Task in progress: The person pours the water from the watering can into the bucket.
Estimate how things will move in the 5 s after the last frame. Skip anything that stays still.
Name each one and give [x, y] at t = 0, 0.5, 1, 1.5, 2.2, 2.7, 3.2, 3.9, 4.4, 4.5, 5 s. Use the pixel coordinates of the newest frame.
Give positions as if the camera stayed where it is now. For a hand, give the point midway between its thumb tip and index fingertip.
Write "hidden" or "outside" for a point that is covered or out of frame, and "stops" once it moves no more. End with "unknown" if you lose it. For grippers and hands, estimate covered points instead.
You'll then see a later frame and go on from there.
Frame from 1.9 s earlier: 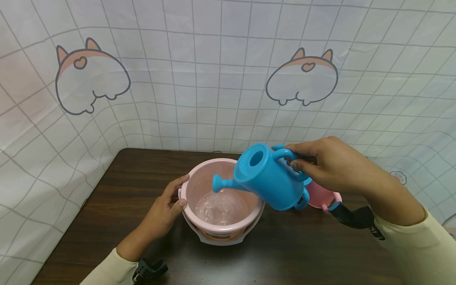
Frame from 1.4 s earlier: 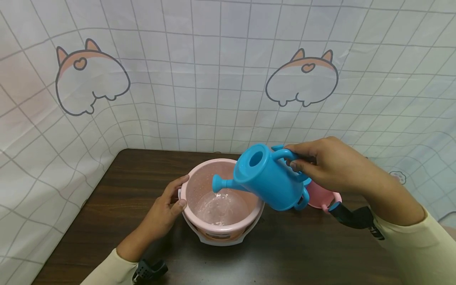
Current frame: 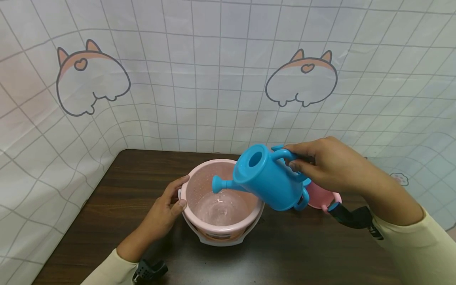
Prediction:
blue plastic watering can: [269, 178] [267, 179] [268, 180] [267, 181] [266, 181] [261, 174] [257, 170] stops
right hand: [283, 158] [282, 159] [282, 160] [281, 161] [276, 158] [271, 152] [265, 148] stops

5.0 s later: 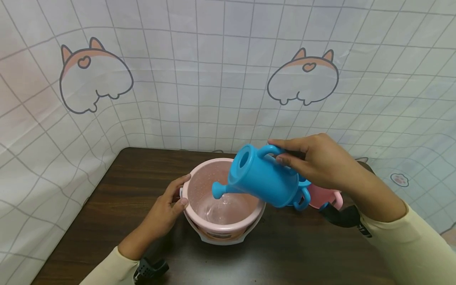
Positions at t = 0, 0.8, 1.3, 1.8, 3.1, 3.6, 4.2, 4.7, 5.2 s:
blue plastic watering can: [264, 177] [266, 176] [266, 175] [263, 175] [262, 175] [267, 172] [272, 173] [277, 177] [284, 180]
right hand: [271, 151] [269, 150] [266, 150] [260, 149] [253, 150] [267, 147] [284, 149] [297, 154] [311, 164]

